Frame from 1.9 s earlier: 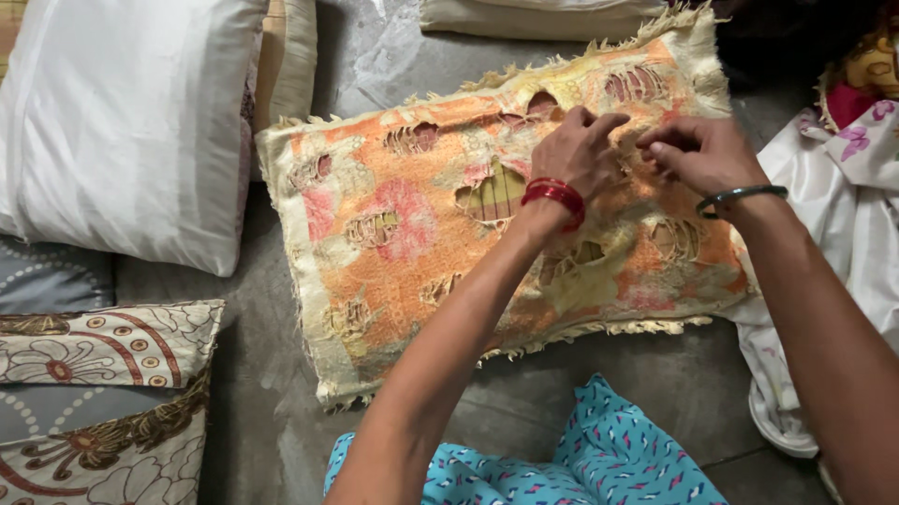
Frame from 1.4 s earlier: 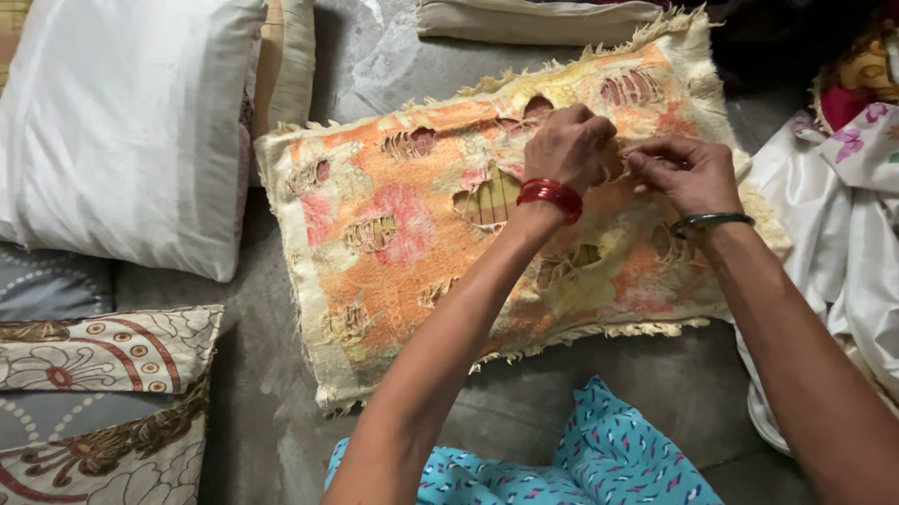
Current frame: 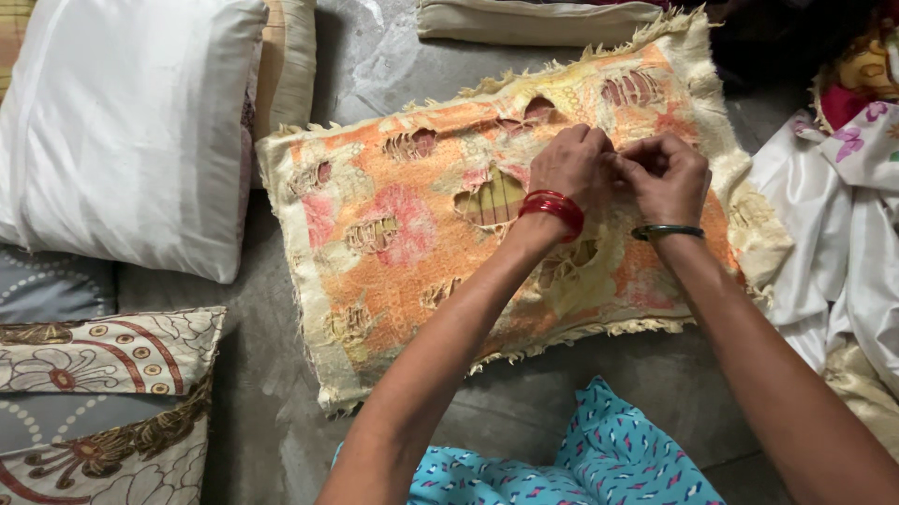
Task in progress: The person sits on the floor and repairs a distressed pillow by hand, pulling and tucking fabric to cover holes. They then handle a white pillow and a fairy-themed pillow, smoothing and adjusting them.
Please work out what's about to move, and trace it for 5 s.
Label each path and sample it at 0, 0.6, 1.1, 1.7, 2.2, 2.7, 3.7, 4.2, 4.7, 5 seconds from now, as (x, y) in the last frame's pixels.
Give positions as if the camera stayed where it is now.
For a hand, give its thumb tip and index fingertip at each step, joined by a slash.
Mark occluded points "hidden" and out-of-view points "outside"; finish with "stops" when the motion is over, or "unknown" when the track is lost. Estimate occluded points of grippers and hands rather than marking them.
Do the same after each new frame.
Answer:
left hand: (605, 156)/(600, 151) (625, 113)/(606, 159) (624, 146)/(640, 136) (612, 130)/(606, 134) (611, 148)/(628, 138) (609, 150)/(605, 145) (605, 146)/(601, 142) (608, 137)/(604, 140) (600, 143)/(594, 134) (608, 141)/(596, 133)
right hand: (615, 157)/(628, 154) (615, 160)/(619, 152) (619, 165)/(621, 158) (620, 157)/(624, 152) (625, 158)/(634, 153) (624, 158)/(646, 146) (617, 165)/(628, 156) (624, 172)/(625, 165) (620, 148)/(629, 142) (612, 154)/(619, 150)

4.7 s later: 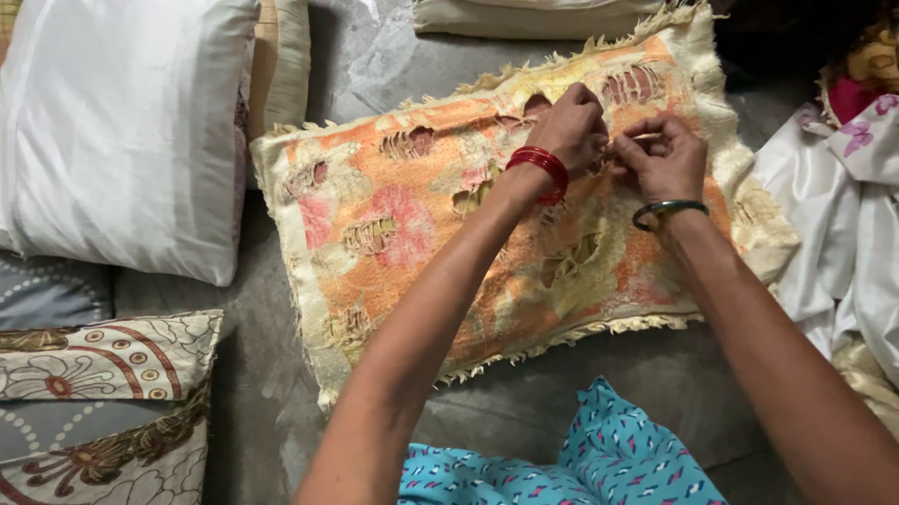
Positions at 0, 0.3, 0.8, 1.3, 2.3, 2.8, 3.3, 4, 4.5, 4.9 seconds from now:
torn orange floral pillow: (508, 216) (508, 216) (505, 215) (508, 214) (509, 212) (509, 213) (511, 213) (513, 216) (520, 231) (533, 238)
left hand: (601, 138)/(594, 129) (609, 135)/(597, 128) (606, 137)/(606, 130) (605, 160)/(601, 152) (600, 137)/(598, 140) (606, 135)/(601, 136) (614, 140)/(602, 139) (575, 177)/(547, 108) (505, 216)/(472, 155) (489, 246)/(459, 191)
right hand: (621, 143)/(631, 137) (613, 149)/(620, 145) (618, 142)/(622, 139) (644, 128)/(657, 121) (621, 145)/(630, 139) (618, 142)/(623, 136) (622, 148)/(619, 132) (646, 113)/(655, 82) (592, 155)/(610, 108) (532, 231)/(529, 179)

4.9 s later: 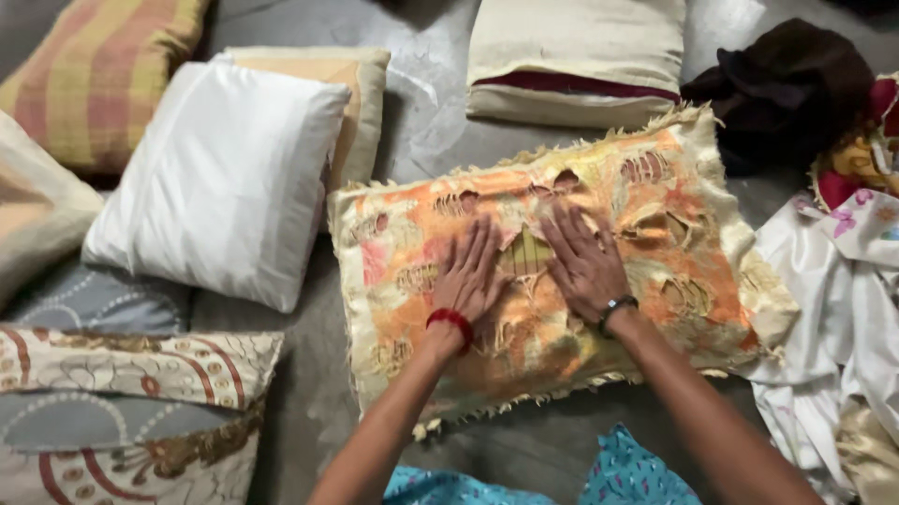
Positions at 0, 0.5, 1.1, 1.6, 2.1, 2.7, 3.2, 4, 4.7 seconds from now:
torn orange floral pillow: (548, 271) (541, 271) (473, 261) outside outside (50, 432) stops
white pillow with fairy print: (222, 180) (222, 180) (222, 180) (222, 180) (222, 180) (222, 180) (222, 180) (214, 186) (265, 178)
beige cushion with red patchwork center: (348, 105) (348, 105) (348, 105) (348, 105) (348, 105) (348, 105) (348, 105) (310, 89) (344, 123)
left hand: (508, 273)/(484, 222) (375, 260)/(331, 253) (266, 249)/(243, 275) outside (61, 467)/outside (307, 233)/(252, 201) (437, 185)/(416, 137) (327, 254)/(234, 191) (200, 196)/(224, 197)
right hand: (547, 259)/(544, 215) (680, 222)/(731, 212) (569, 193)/(613, 174) (73, 230)/(124, 146) (242, 291)/(181, 245) (374, 233)/(348, 189) (456, 170)/(449, 114) (370, 196)/(381, 197) (466, 100)/(481, 84)

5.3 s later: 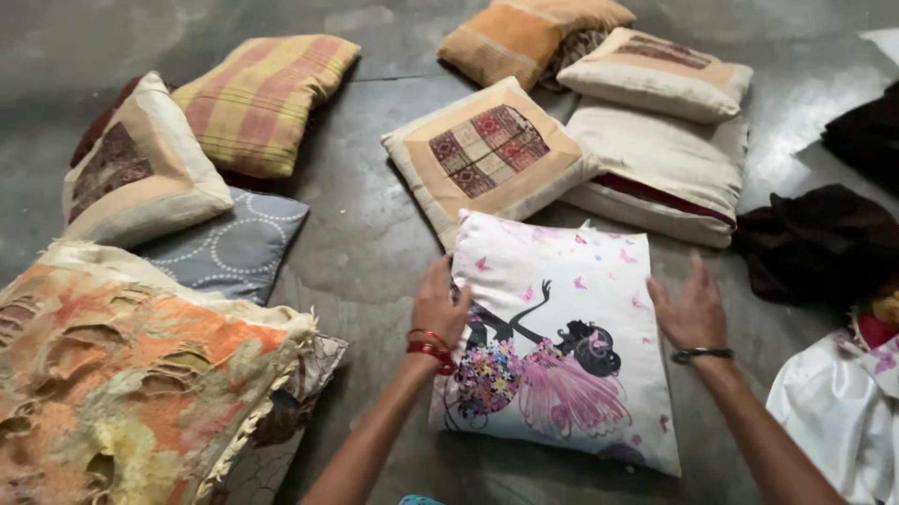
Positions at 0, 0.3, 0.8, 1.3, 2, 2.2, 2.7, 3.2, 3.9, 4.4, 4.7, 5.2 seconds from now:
white pillow with fairy print: (555, 337) (550, 332) (547, 324) (550, 322) (607, 234) (590, 259) (584, 246) stops
left hand: (467, 286)/(447, 258) (529, 328)/(519, 285) (519, 323)/(507, 280) (503, 313)/(465, 274) (486, 223)/(490, 208) (476, 296)/(483, 274) (597, 362)/(614, 346) (601, 362)/(606, 354) (609, 359)/(609, 353) (610, 365)/(611, 355) (598, 367)/(610, 354) (606, 359)/(612, 352)
right hand: (651, 286)/(699, 257) (555, 323)/(575, 281) (582, 243)/(590, 220) (628, 291)/(655, 269) (709, 302)/(721, 263) (692, 355)/(695, 324) (621, 385)/(630, 352) (625, 367)/(630, 359) (623, 369)/(634, 362) (622, 371)/(630, 364) (620, 367)/(627, 363) (620, 377)/(627, 367)

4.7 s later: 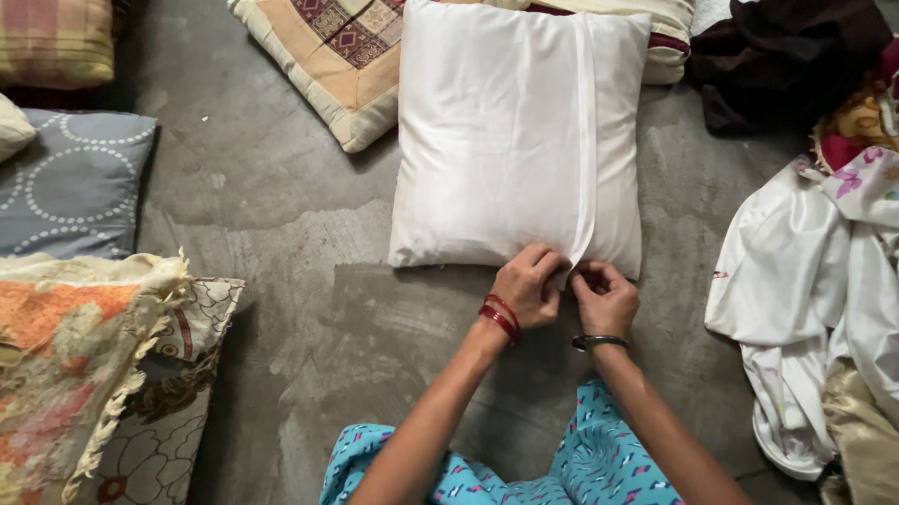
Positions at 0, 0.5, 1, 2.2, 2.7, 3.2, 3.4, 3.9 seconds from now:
white pillow with fairy print: (520, 136) (517, 137) (520, 134) (519, 131) (523, 133) (526, 141) (517, 153) (526, 205)
left hand: (550, 282)/(561, 266) (558, 269)/(564, 261) (559, 271)/(562, 264) (552, 274)/(559, 258) (560, 278)/(568, 269) (560, 262)/(526, 165) (558, 269)/(500, 165) (547, 333)/(504, 224)
right hand: (575, 271)/(582, 264) (576, 281)/(582, 268) (578, 278)/(590, 256) (571, 265)/(574, 263) (586, 265)/(605, 262) (596, 273)/(622, 242) (584, 278)/(639, 212) (572, 344)/(636, 291)

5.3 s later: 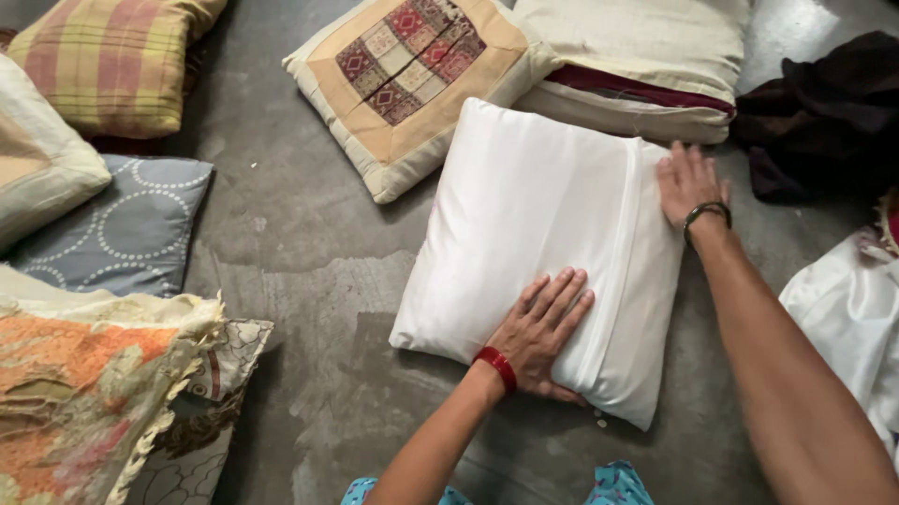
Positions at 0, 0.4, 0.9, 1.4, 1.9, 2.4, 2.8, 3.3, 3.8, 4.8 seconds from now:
white pillow with fairy print: (541, 257) (544, 261) (550, 252) (545, 252) (548, 249) (545, 247) (536, 251) (553, 275) (541, 304) (541, 304)
left hand: (580, 404)/(587, 290) (585, 406)/(591, 294) (587, 403)/(593, 293) (581, 400)/(590, 297) (587, 397)/(598, 294) (589, 398)/(599, 298) (591, 396)/(596, 293) (474, 371)/(519, 307) (367, 236)/(370, 204) (438, 206)/(434, 180)
right hand: (645, 160)/(666, 130) (647, 163)/(654, 142) (637, 140)/(643, 139) (574, 181)/(588, 138) (500, 263)/(477, 227) (454, 275)/(429, 243) (514, 134)/(525, 101) (686, 201)/(709, 229) (771, 245)/(739, 236) (685, 200)/(666, 181)

